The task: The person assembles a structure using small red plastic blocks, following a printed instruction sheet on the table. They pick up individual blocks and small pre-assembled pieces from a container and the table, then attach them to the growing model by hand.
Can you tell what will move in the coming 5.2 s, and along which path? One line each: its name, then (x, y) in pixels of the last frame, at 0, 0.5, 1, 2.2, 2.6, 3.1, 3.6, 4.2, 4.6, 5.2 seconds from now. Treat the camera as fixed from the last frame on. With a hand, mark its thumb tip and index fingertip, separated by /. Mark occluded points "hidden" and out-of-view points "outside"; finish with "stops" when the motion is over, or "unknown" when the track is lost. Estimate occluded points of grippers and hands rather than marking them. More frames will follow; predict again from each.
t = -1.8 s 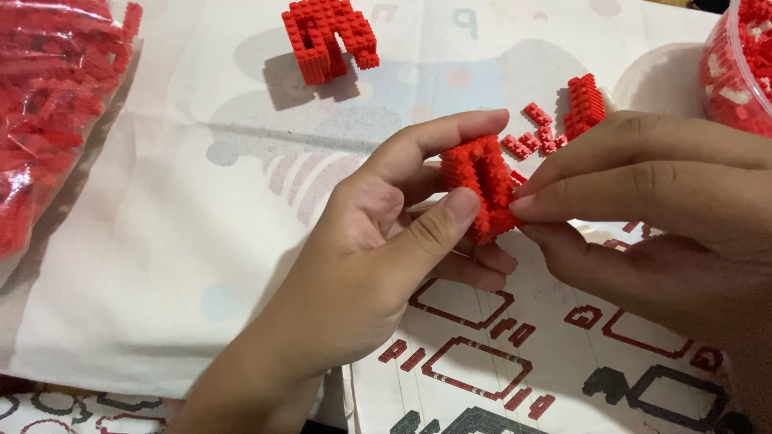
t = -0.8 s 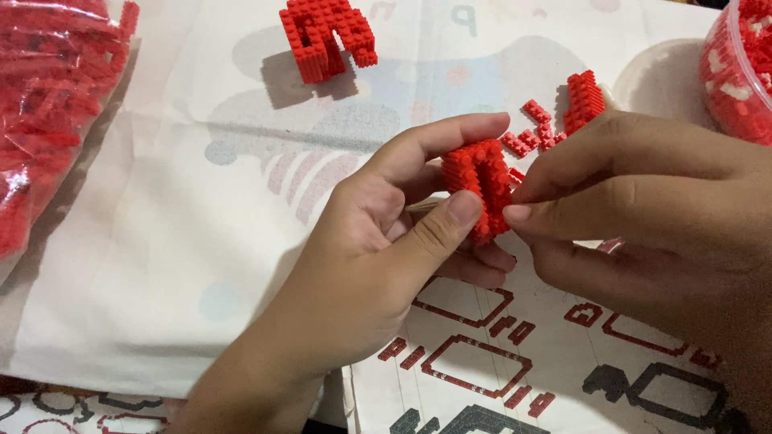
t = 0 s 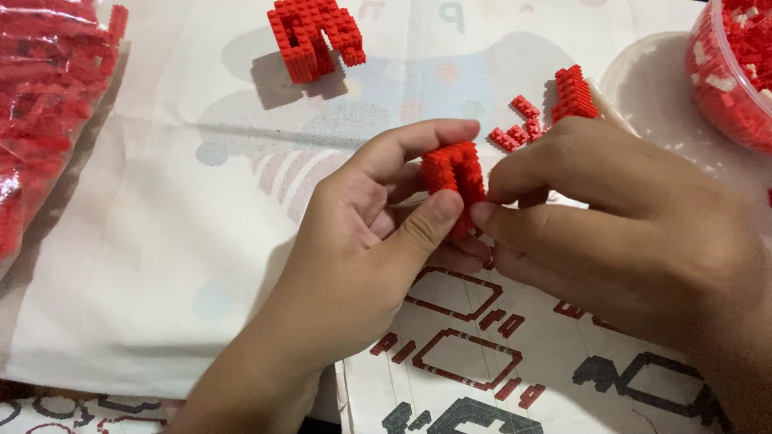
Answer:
hollow red block model: (456, 183) (452, 155) (458, 180) (460, 181) (457, 177) (453, 180) (444, 165) (456, 155) (468, 167) (464, 170)
small red block piece: hidden hidden hidden hidden hidden hidden (582, 156) (582, 156) (565, 161) (536, 169)
left hand: (461, 194)/(474, 129) (469, 196)/(453, 100) (486, 228)/(468, 151) (484, 228)/(473, 137) (477, 223)/(467, 144) (481, 226)/(463, 144) (475, 208)/(447, 123) (463, 185)/(438, 103) (463, 190)/(460, 90) (494, 226)/(469, 100)
right hand: (490, 202)/(519, 232) (491, 200)/(493, 160) (504, 214)/(482, 140) (489, 221)/(501, 140) (500, 216)/(497, 141) (559, 148)/(506, 138) (616, 104)/(588, 107) (574, 126)/(585, 126) (568, 152)/(578, 150) (549, 169)/(537, 129)

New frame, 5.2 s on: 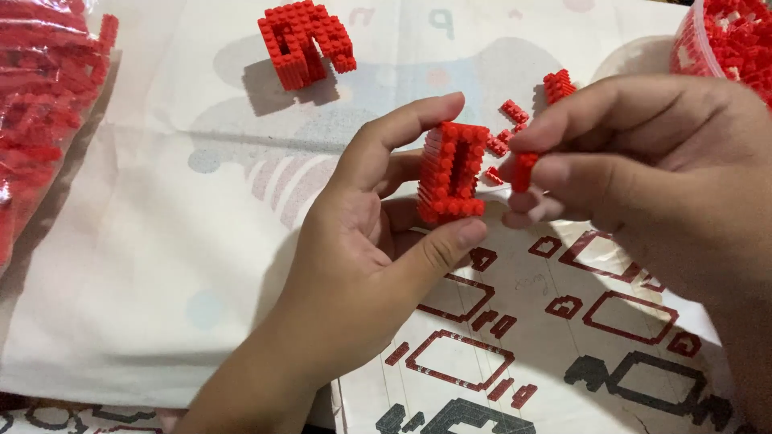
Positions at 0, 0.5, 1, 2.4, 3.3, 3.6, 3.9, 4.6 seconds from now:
hollow red block model: (452, 172) (456, 176) (461, 180) (461, 181) (460, 182) (467, 186) stops
small red block piece: (522, 171) (498, 184) (494, 190) (497, 192) (495, 193) (500, 199) (503, 202) (506, 202)
left hand: (481, 227)/(456, 105) (485, 228)/(458, 110) (487, 233)/(468, 117) (488, 235)/(466, 119) (491, 234)/(466, 118) (493, 242)/(474, 124) (493, 247)/(480, 126) (494, 247)/(482, 127)
right hand: (536, 171)/(524, 132) (523, 188)/(503, 153) (516, 187)/(508, 153) (505, 199)/(524, 158) (505, 207)/(558, 175) (511, 211)/(560, 174) (512, 212)/(566, 172) (514, 211)/(575, 173)

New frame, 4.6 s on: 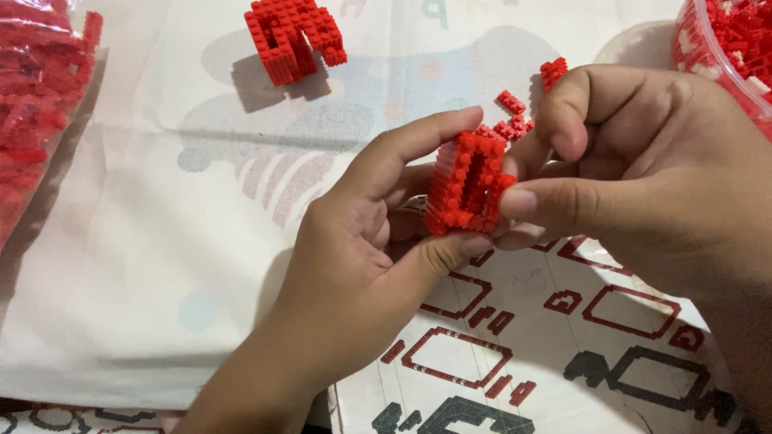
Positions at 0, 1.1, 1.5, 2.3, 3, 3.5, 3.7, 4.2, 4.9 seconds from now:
small red block piece: (499, 194) (499, 195) (498, 200) (507, 198) (502, 198) (499, 194) (497, 194) (490, 186) (486, 182)
left hand: (488, 240)/(473, 117) (490, 237)/(477, 118) (488, 239)/(481, 121) (492, 240)/(484, 122) (492, 240)/(481, 122) (489, 239)/(474, 120) (487, 240)/(472, 121) (478, 227)/(453, 119) (463, 216)/(449, 99)
right hand: (508, 203)/(571, 163) (507, 203)/(582, 170) (502, 208)/(583, 179) (511, 208)/(585, 167) (510, 206)/(590, 175) (505, 205)/(608, 176) (501, 206)/(611, 174) (494, 206)/(513, 157) (495, 205)/(495, 177)

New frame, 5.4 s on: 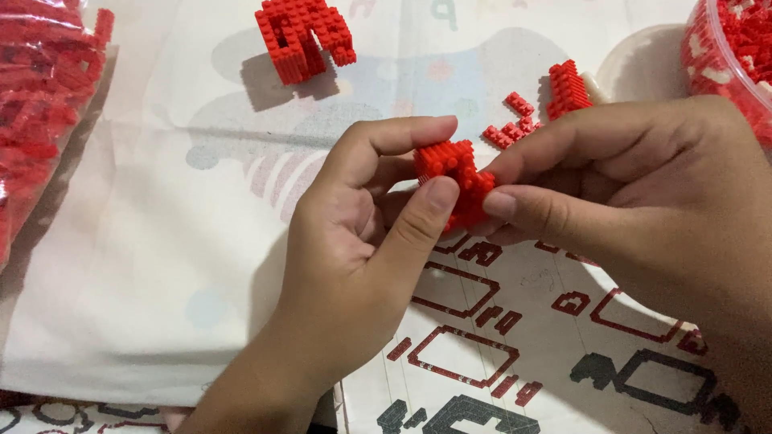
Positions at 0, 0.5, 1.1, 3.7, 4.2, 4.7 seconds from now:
hollow red block model: (452, 182) (452, 183) (451, 187) (497, 229) stops
left hand: (447, 185)/(452, 129) (447, 188)/(449, 131) (451, 197)/(449, 143) (491, 251)/(484, 214) stops
right hand: (490, 210)/(489, 178) (494, 211)/(490, 178) (493, 208)/(494, 195) unknown

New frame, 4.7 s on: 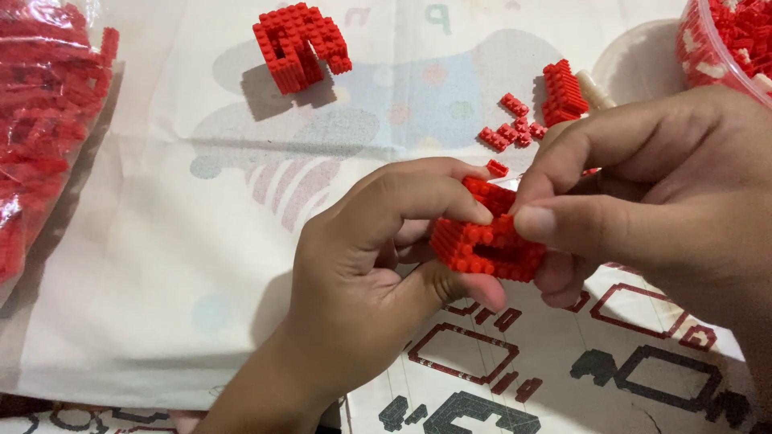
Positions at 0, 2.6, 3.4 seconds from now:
hollow red block model: (487, 235) (471, 197) (467, 196)
left hand: (483, 256)/(477, 218) (503, 251)/(458, 130) (492, 244)/(461, 134)

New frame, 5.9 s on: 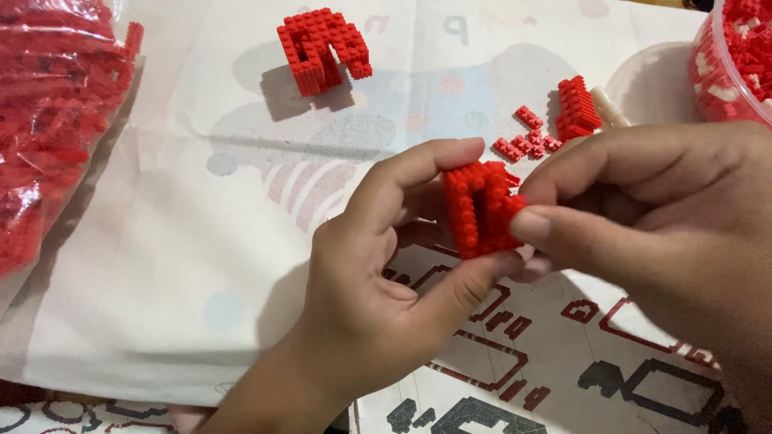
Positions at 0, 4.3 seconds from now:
hollow red block model: (480, 210) (485, 230)
left hand: (512, 263)/(472, 152) (530, 292)/(480, 168)

